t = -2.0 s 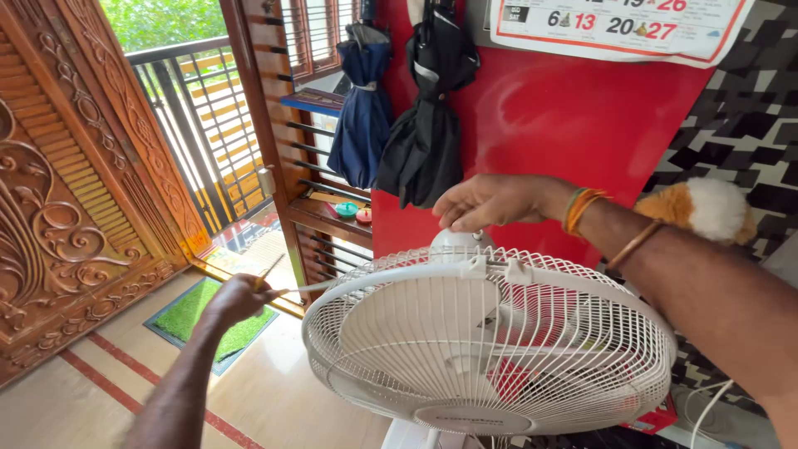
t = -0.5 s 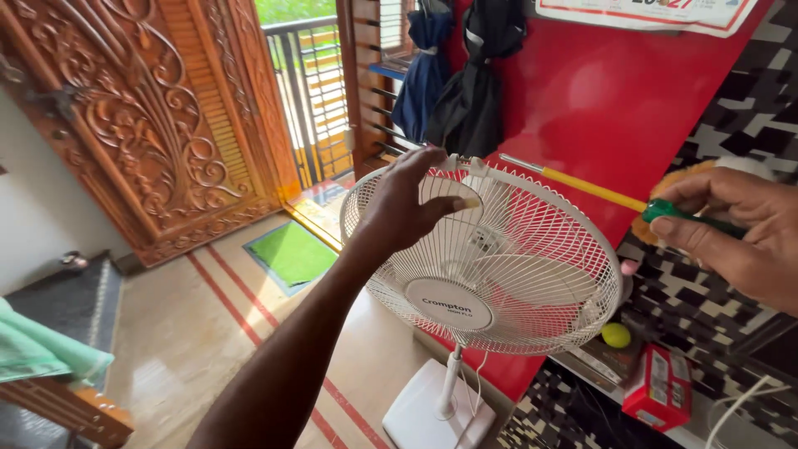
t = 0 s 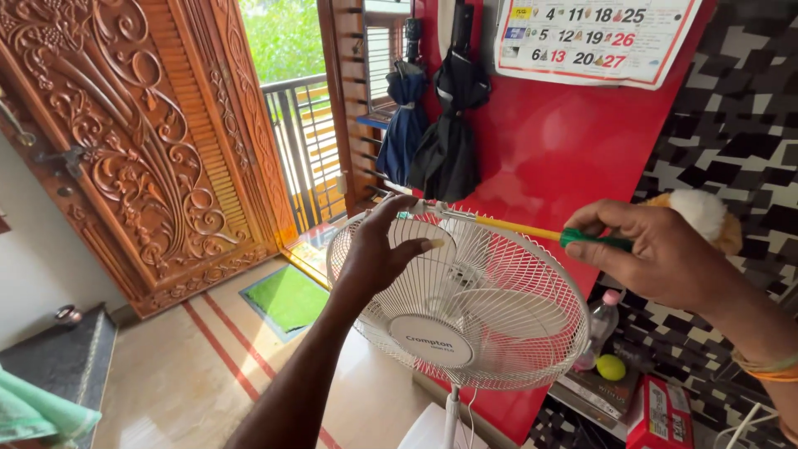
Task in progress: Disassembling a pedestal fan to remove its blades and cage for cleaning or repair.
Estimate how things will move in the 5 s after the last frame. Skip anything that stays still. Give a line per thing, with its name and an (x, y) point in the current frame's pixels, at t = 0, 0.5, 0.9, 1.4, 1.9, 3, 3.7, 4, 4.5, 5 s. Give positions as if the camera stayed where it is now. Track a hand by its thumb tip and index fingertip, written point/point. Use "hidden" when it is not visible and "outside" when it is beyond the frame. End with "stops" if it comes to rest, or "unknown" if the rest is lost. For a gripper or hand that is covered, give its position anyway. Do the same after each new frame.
screwdriver with green handle and yellow shaft: (556, 236) (573, 228) (560, 220) (553, 224) (567, 219) (518, 228) (527, 224) (524, 225) (532, 204) (521, 223)
left hand: (432, 246)/(412, 198) (438, 241)/(422, 198) (418, 246)/(404, 202) (422, 248)/(409, 202) (422, 248)/(405, 203) (411, 248)/(397, 209) (410, 249)/(394, 211) (411, 250)/(395, 211) (417, 242)/(404, 206) (407, 237)/(394, 199)
right hand: (568, 251)/(563, 238) (599, 248)/(585, 225) (588, 232)/(583, 218) (579, 239)/(570, 225) (590, 238)/(589, 218) (540, 244)/(537, 220) (585, 211)/(577, 227) (564, 237)/(560, 220) (612, 180)/(606, 180) (600, 221)/(620, 199)

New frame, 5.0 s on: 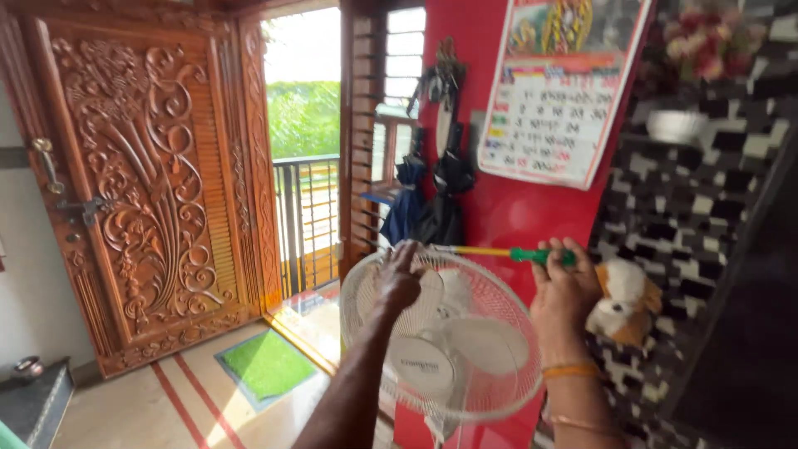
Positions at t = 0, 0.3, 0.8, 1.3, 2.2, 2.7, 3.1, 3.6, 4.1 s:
left hand: (424, 264)/(416, 238) (428, 270)/(417, 241) (415, 278)/(410, 239) stops
right hand: (554, 252)/(566, 240) (561, 245)/(568, 242) (546, 241)/(553, 243) (556, 249)/(556, 247) (545, 258)/(549, 254) (544, 254)/(552, 250) (545, 245)/(547, 248) (545, 257)/(548, 247) (549, 256)/(554, 249)

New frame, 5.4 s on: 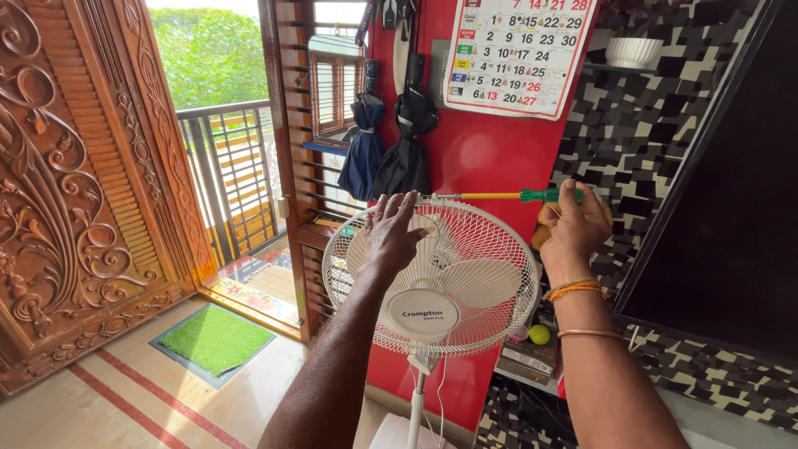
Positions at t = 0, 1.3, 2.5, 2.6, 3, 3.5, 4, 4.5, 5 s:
screwdriver with green handle and yellow shaft: (514, 196) (512, 199) (512, 198) (512, 199) (511, 199) (524, 200) (526, 219) (493, 227) (494, 229)
left hand: (425, 232)/(416, 191) (425, 232)/(415, 191) (425, 232)/(414, 191) (425, 232)/(414, 191) (425, 233)/(413, 192) (425, 234)/(414, 193) (423, 241)/(393, 191) (417, 250)/(388, 198) (417, 249)/(389, 196)
right hand: (569, 181)/(570, 186) (565, 193)/(567, 187) (564, 187)/(565, 187) (561, 189)/(568, 187) (558, 197)/(566, 186) (574, 199)/(585, 189) (489, 212)/(505, 199) (460, 253)/(482, 207) (465, 252)/(485, 207)

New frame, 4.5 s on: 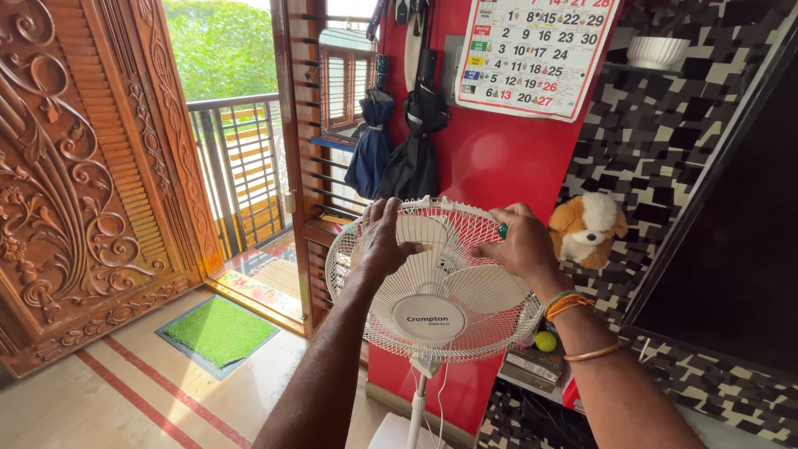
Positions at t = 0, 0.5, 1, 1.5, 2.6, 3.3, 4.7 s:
screwdriver with green handle and yellow shaft: (504, 231) (505, 232) (559, 198) (539, 199) (527, 197) (526, 195) (523, 209)
left hand: (425, 251)/(396, 198) (425, 251)/(397, 196) (438, 238)/(425, 197) (435, 235)/(422, 197) stops
right hand: (469, 256)/(493, 210) (474, 255)/(496, 209) (607, 156)/(615, 152) (596, 175)/(598, 180) (581, 173)/(583, 177) (577, 174)/(582, 181) (565, 207)/(576, 198)

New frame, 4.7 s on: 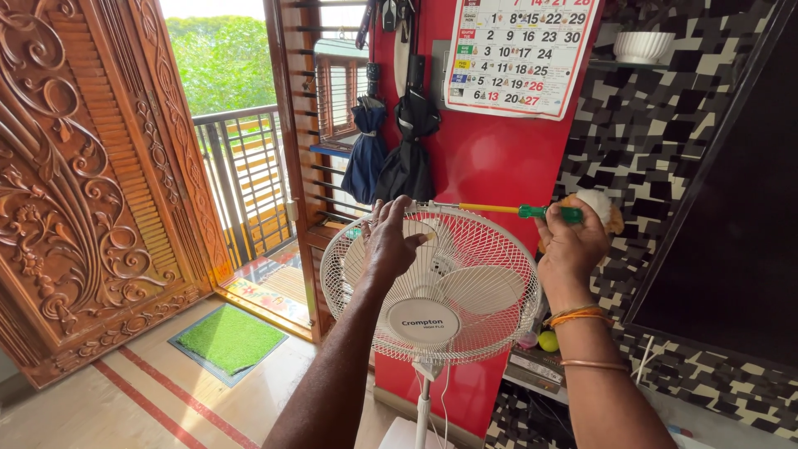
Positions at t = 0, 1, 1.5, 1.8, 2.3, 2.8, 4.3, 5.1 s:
screwdriver with green handle and yellow shaft: (512, 210) (516, 203) (518, 214) (482, 231) (472, 227) (470, 231) (530, 224) (514, 193)
left hand: (424, 238)/(410, 199) (425, 240)/(409, 201) (414, 238)/(375, 198) (318, 278)/(319, 280) (303, 311)/(328, 323) (321, 318)/(361, 317) (324, 250)/(293, 237) (420, 214)/(406, 197)
right hand: (553, 207)/(565, 198) (567, 199)/(580, 186) (482, 220)/(509, 204) (454, 265)/(476, 208) (447, 254)/(464, 202) (440, 255)/(465, 205) (540, 150)/(529, 172) (589, 168)/(562, 177)

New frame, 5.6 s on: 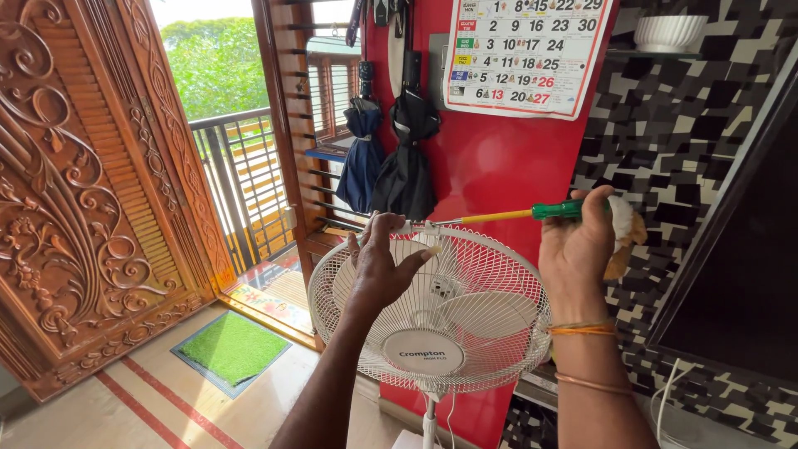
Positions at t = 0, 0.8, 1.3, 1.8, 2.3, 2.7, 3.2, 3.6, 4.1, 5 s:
screwdriver with green handle and yellow shaft: (526, 213) (521, 225) (520, 223) (520, 222) (521, 224) (518, 224) (520, 223) (522, 224) (525, 219) (518, 265)
left hand: (432, 252)/(403, 222) (429, 257)/(401, 225) (433, 255)/(400, 224) (433, 257)/(399, 224) (430, 257)/(399, 224) (428, 257)/(398, 225) (430, 255)/(399, 223) (431, 256)/(399, 223) (432, 257)/(401, 225) (399, 257)/(354, 220)
right hand: (615, 189)/(584, 198) (583, 216)/(584, 211) (585, 210)/(580, 208) (580, 218)/(589, 203) (582, 220)/(591, 206) (589, 212)/(591, 204) (584, 220)/(590, 203) (588, 217)/(596, 204) (592, 213)/(604, 201) (478, 293)/(504, 238)

